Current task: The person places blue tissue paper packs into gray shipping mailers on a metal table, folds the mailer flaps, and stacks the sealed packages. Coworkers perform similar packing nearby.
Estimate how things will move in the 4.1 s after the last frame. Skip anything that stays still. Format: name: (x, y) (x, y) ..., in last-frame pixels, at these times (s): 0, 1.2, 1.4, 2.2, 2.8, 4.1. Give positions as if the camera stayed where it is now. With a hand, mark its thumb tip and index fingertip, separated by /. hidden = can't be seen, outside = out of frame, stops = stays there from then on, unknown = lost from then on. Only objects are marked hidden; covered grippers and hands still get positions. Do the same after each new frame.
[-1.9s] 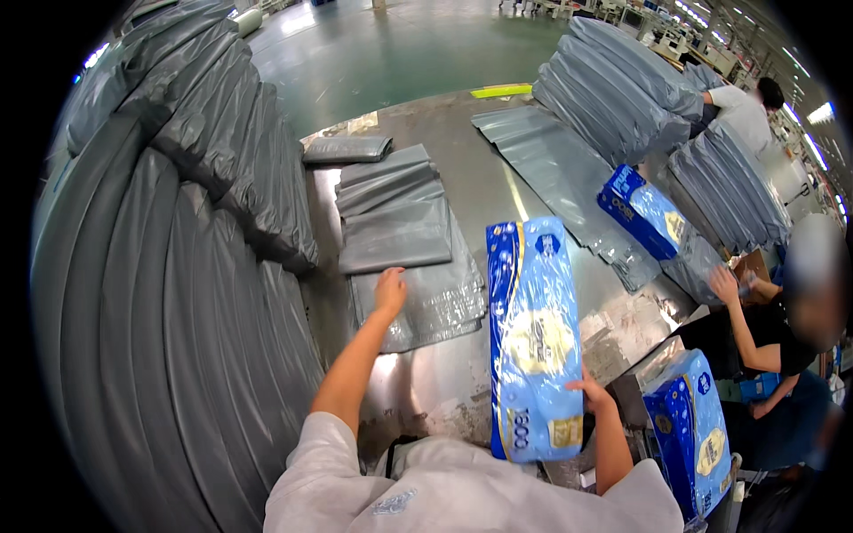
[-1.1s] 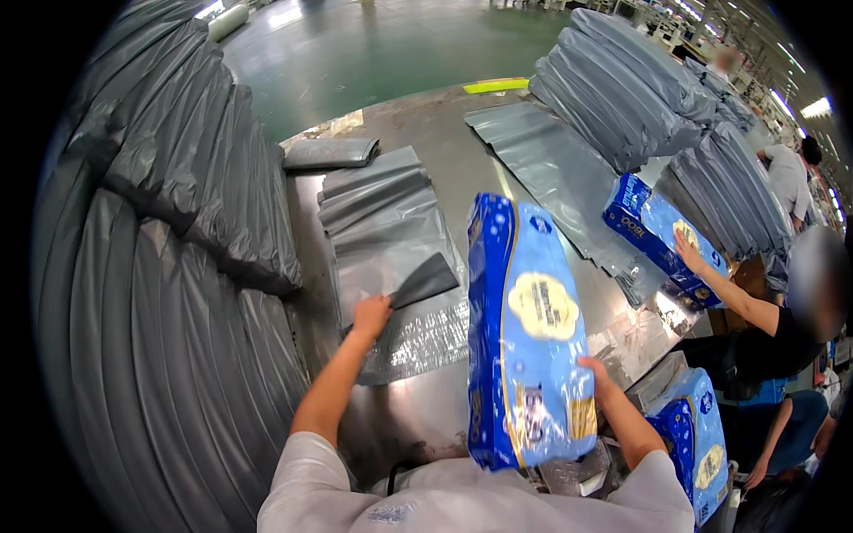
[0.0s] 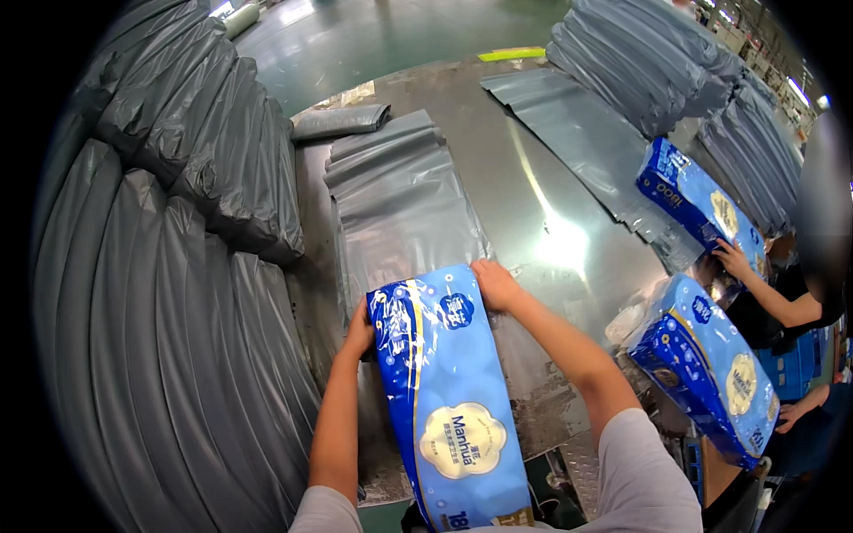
blue tissue paper pack: (446, 406) (456, 395) (476, 475) hidden hidden hidden
gray plastic mailer: (407, 227) (428, 293) (443, 349) (433, 287) stops
left hand: (385, 321)/(378, 296) (392, 401)/(394, 405) (427, 490)/(423, 485) (407, 451)/(410, 460) (506, 441)/(500, 436) (417, 438)/(415, 438)
right hand: (475, 280)/(473, 274) (509, 380)/(515, 378) (533, 460)/(533, 454) (530, 409)/(529, 416) (522, 417)/(517, 421) (543, 404)/(531, 392)

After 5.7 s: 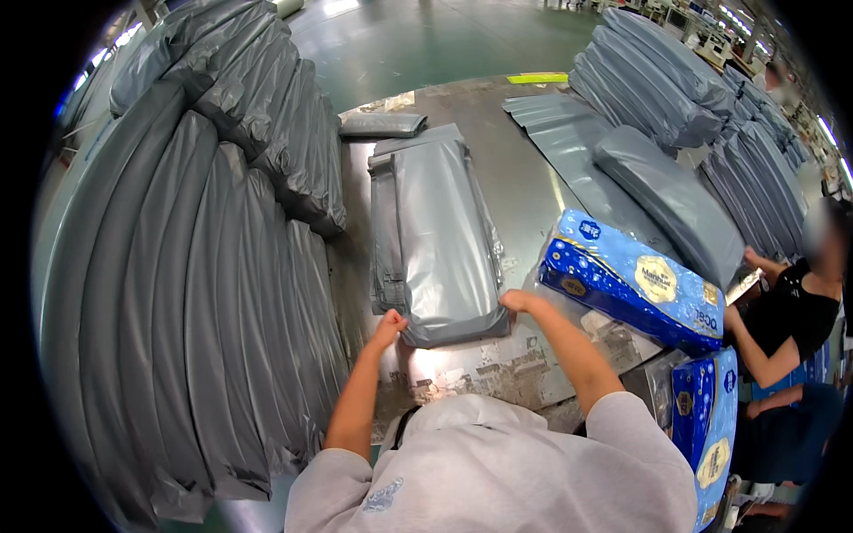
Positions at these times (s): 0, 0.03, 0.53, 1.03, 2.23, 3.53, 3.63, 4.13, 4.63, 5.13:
gray plastic mailer: (446, 244) (441, 249) (441, 251) (440, 250) (364, 156) stops
blue tissue paper pack: (634, 282) (634, 282) (634, 282) (634, 282) (634, 282) (637, 252) (647, 272) (588, 290) (576, 304) (457, 304)
gray plastic mailer: hidden hidden hidden hidden (427, 219) (476, 205) stops
stack of flat gray mailers: (386, 233) (386, 233) (386, 233) (386, 233) (428, 233) (472, 213) stops
left hand: (404, 324)/(397, 326) (405, 324)/(400, 327) (400, 310)/(419, 315) (411, 313)/(411, 307) (402, 279)/(387, 257) (431, 289)/(425, 267) (454, 308)/(449, 290) (520, 300)/(526, 304) (506, 310)/(518, 309) (398, 344)/(416, 346)
right hand: (499, 307)/(504, 312) (497, 306)/(502, 312) (500, 275)/(490, 284) (480, 294)/(487, 280) (471, 233)/(484, 234) (706, 284)/(720, 291) (712, 303)/(726, 316) (595, 377)/(599, 383) (592, 324)/(573, 325) (485, 360)/(501, 335)

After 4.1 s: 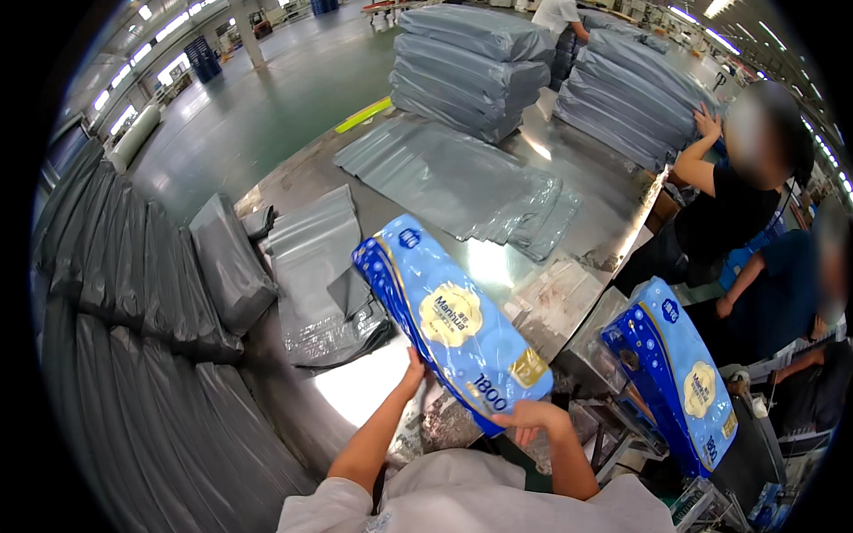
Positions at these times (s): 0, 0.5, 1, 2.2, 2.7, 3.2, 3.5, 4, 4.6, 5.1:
blue tissue paper pack: (450, 320) (441, 329) (360, 376) (364, 390) (369, 390) (371, 397) (371, 398) (405, 450) hidden hidden
gray plastic mailer: (320, 277) (320, 277) (320, 277) (289, 252) (293, 252) (299, 263) (304, 258) (340, 321) (326, 353) (355, 356)
left hand: (412, 345)/(425, 342) (394, 367)/(410, 357) (324, 434)/(343, 427) (295, 313)/(293, 303) (300, 318)/(297, 310) (296, 340)/(293, 336) (297, 338)/(297, 340) (362, 443)/(359, 440) (383, 434)/(386, 428) (392, 466)/(390, 466)
right hand: (515, 388)/(528, 386) (486, 339)/(471, 346) (401, 419)/(408, 387) (348, 279)/(351, 277) (357, 280)/(359, 278) (364, 306)/(366, 302) (373, 313)/(377, 313) (439, 422)/(443, 420) (401, 465)/(409, 459) (454, 432)/(456, 438)

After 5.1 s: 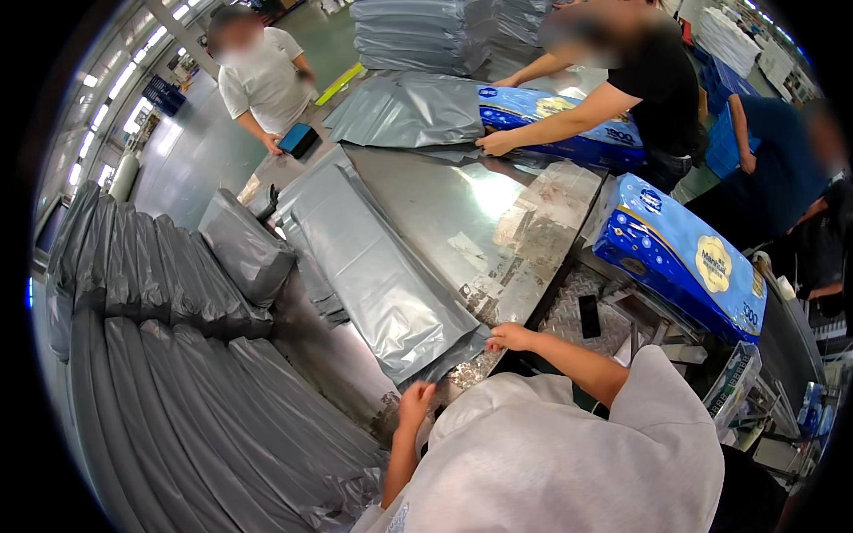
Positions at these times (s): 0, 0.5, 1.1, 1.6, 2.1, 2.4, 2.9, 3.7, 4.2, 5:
gray plastic mailer: (377, 273) (377, 270) (387, 280) (375, 271) (377, 268) (372, 258) (370, 253) (227, 240) (235, 240) (235, 240)
blue tissue paper pack: (682, 257) (682, 257) (682, 257) (682, 257) (682, 257) (682, 257) (682, 257) (682, 257) (682, 257) (428, 151)
left hand: (434, 390)/(432, 391) (466, 367)/(460, 365) (393, 516)/(392, 516) (408, 387)/(409, 367) (412, 388)/(416, 380) (387, 372)/(387, 370) (383, 338)/(386, 334) (230, 315)/(231, 312) (366, 325)/(359, 319) (392, 330)/(388, 324)
right hand: (488, 341)/(491, 348) (482, 347)/(485, 353) (505, 332)/(503, 339) (507, 332)/(503, 336) (482, 317)/(460, 330) (471, 297)/(467, 297) (447, 274)/(451, 274) (267, 249)/(276, 237) (495, 249)/(490, 226) (401, 139)/(401, 138)

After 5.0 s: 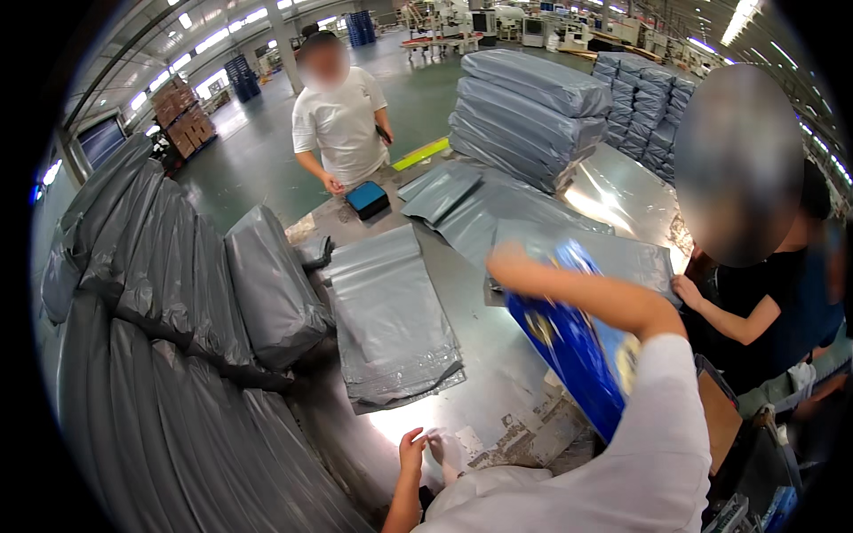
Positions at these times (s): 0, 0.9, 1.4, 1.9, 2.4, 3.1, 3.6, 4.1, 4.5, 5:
blue tissue paper pack: (576, 340) (356, 221) stops
blue tissue paper pack: hidden hidden (779, 477) (779, 477) (779, 477) (759, 454) (684, 399) (569, 371) (540, 391) (578, 447)
left hand: (426, 437)/(422, 428) (408, 420)/(410, 426) (458, 462)/(454, 487) (448, 457)/(446, 483) (443, 453)/(440, 478) (455, 451)/(449, 475) (446, 458)/(444, 474) (511, 457)/(512, 451) (521, 489)/(517, 485) (509, 469)/(499, 469)
right hand: (502, 265)/(501, 263) (525, 422)/(513, 437) (529, 416)/(513, 436) (523, 412)/(507, 429) (644, 418)/(653, 427) (643, 388)/(636, 393) (513, 326)/(510, 308) (603, 359)/(606, 355) (584, 441)/(582, 439) (588, 445)/(595, 434)

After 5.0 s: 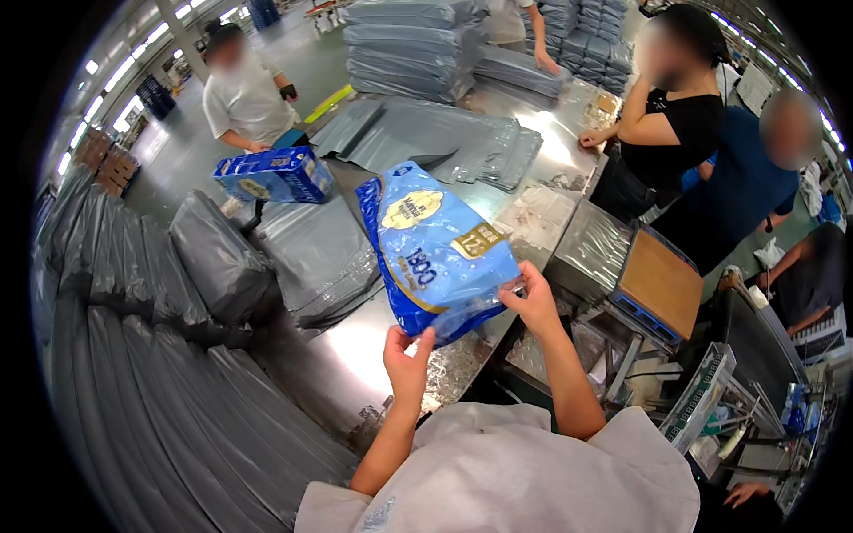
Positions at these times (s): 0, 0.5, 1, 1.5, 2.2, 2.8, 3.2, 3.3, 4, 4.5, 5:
blue tissue paper pack: (437, 251) (402, 262) (390, 296) (379, 348) (369, 332) (395, 356) (448, 412) hidden hidden hidden hidden
gray plastic mailer: (317, 256) (317, 256) (317, 256) (317, 256) (307, 228) (320, 242) (372, 319) (384, 327) (367, 297) (357, 295) (369, 293)
left hand: (426, 332)/(418, 335) (388, 348)/(374, 339) (414, 421)/(410, 432) (306, 338)/(299, 327) (297, 292)/(293, 293) (333, 339)/(332, 344) (406, 431)/(405, 434) (419, 444)/(417, 446) (388, 425)/(394, 434) (458, 361)/(451, 359) outside
right hand: (504, 295)/(507, 282) (513, 273)/(494, 273) (436, 284)/(421, 293) (386, 274)/(397, 280) (359, 245)/(360, 243) (398, 287)/(401, 288) (481, 380)/(482, 375) (490, 396)/(493, 393) (475, 351)/(478, 358) (465, 358)/(464, 359) (483, 346)/(480, 350)

